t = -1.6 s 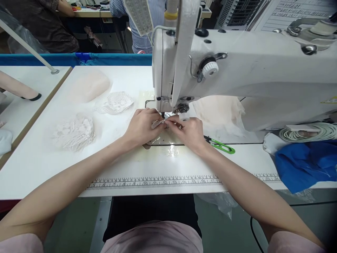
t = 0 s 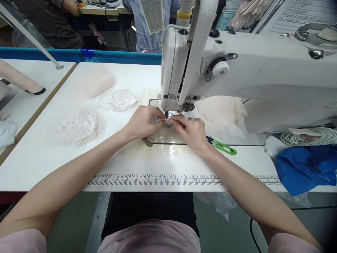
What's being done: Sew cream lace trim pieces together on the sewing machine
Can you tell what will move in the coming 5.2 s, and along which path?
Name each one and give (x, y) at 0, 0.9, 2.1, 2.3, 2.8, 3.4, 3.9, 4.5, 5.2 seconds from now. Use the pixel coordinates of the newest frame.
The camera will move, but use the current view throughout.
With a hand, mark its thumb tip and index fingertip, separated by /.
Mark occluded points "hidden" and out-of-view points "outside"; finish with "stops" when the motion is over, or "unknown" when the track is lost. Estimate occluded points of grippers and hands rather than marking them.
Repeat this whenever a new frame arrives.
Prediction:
left hand: (166, 120)/(166, 123) (169, 125)/(164, 125) (161, 137)/(168, 131) (161, 136)/(168, 132) (164, 128)/(166, 125) (162, 113)/(162, 120) stops
right hand: (171, 119)/(169, 121) (170, 122)/(168, 123) (173, 131)/(170, 131) (173, 130)/(171, 131) (174, 121)/(172, 124) (180, 120)/(175, 121) (175, 120)/(171, 121) (173, 123)/(167, 119) (173, 124)/(166, 119)

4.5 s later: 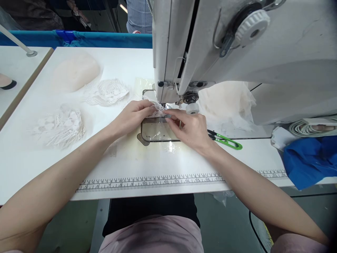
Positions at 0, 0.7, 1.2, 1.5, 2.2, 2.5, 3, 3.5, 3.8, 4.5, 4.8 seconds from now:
cream lace piece: (158, 109) (159, 110) (159, 109) (159, 109) (148, 136) (141, 147) (136, 167) (138, 177) (139, 177) (138, 177) (138, 200)
green thread snips: (225, 141) (225, 141) (225, 141) (225, 141) (225, 141) (225, 141) (225, 141) (225, 141) (216, 138) (228, 136) (216, 165)
left hand: (157, 108)/(159, 116) (158, 108)/(158, 116) (157, 109)/(158, 117) (157, 108)/(160, 116) (152, 112)/(156, 121) (140, 135)/(146, 130) (145, 169)/(148, 162) (138, 180)/(148, 171) (134, 180)/(145, 173) (129, 175)/(141, 164) (135, 182)/(143, 182)
right hand: (171, 118)/(164, 113) (171, 119)/(163, 113) (172, 117)/(164, 112) (173, 114)/(168, 113) (168, 123)/(158, 135) (158, 143)/(158, 141) (154, 164)/(154, 155) (175, 165)/(171, 157) (222, 145)/(214, 137) (241, 150)/(229, 135) (216, 180)/(199, 165)

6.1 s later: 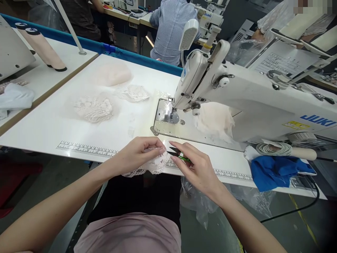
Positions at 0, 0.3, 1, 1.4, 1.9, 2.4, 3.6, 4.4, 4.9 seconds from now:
cream lace piece: (155, 163) (155, 163) (154, 163) (155, 164) (154, 165) (154, 165) (155, 168) (161, 168) (161, 167)
green thread snips: (180, 155) (179, 155) (179, 155) (179, 154) (178, 154) (178, 154) (177, 153) (193, 156) (196, 158)
right hand: (174, 156)/(169, 142) (174, 156)/(169, 143) (173, 157)/(168, 143) (173, 157)/(168, 142) (175, 157)/(172, 142) (174, 158)/(171, 143) (175, 158)/(170, 145) (181, 151)/(179, 152) (174, 157)/(175, 154)

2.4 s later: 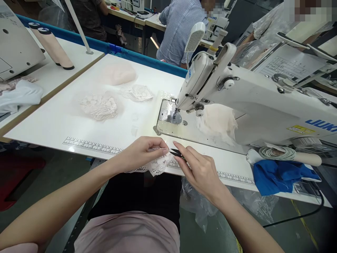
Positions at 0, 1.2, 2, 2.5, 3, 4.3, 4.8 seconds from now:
cream lace piece: (157, 164) (158, 166) (164, 166) (163, 165) (163, 165) (163, 163) (163, 158)
green thread snips: (180, 154) (180, 153) (196, 157) (199, 159) (195, 161) (201, 154) (196, 158)
left hand: (171, 149)/(167, 157) (175, 150)/(170, 158) (176, 151)/(170, 160) (173, 152)/(169, 160) (175, 150)/(172, 159) (175, 149)/(171, 157) (163, 155)/(170, 156)
right hand: (177, 158)/(174, 142) (178, 158)/(173, 144) (184, 150)/(182, 152) (177, 157)/(178, 154) (176, 156)/(176, 158) (181, 152)/(182, 156) (175, 156)/(177, 157)

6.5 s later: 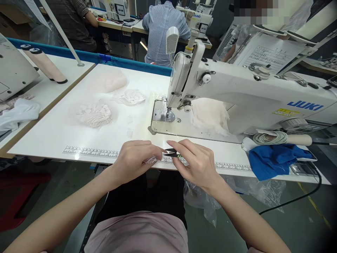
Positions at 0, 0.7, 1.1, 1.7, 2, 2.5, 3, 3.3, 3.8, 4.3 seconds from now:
cream lace piece: (153, 159) (153, 159) (153, 160) (157, 161) (156, 158) (157, 156) (162, 166) (166, 200) (164, 163) (160, 161)
green thread snips: (175, 153) (176, 153) (176, 153) (186, 156) (185, 154) (184, 147) (191, 145) (198, 143) (195, 163) (186, 152)
left hand: (154, 153)/(159, 160) (157, 153)/(159, 160) (157, 153)/(160, 161) (161, 155)/(163, 161) (161, 155)/(160, 157) (161, 153)/(165, 145) (173, 158)/(171, 162) (178, 190)/(176, 193) (173, 150)/(169, 157) (167, 148)/(164, 157)
right hand: (177, 153)/(170, 143) (177, 153)/(170, 143) (177, 154)/(168, 144) (167, 157)/(165, 154) (165, 157)/(164, 154) (167, 147)/(169, 151) (177, 141)/(178, 145) (187, 139)/(188, 140) (173, 159)/(172, 159) (168, 149)/(168, 149)

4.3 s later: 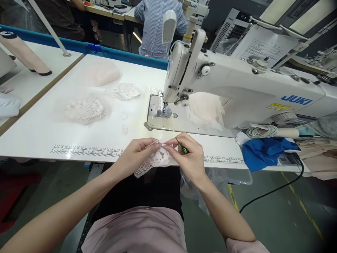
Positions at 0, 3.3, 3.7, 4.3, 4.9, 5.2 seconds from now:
cream lace piece: (158, 157) (183, 177) (171, 167) (158, 154) (157, 159) (157, 159)
green thread snips: (183, 148) (214, 140) stops
right hand: (166, 145)/(166, 144) (190, 166)/(181, 159) (180, 163)/(178, 154) (168, 152)/(161, 146) (167, 155)/(162, 155) (168, 155)/(163, 156)

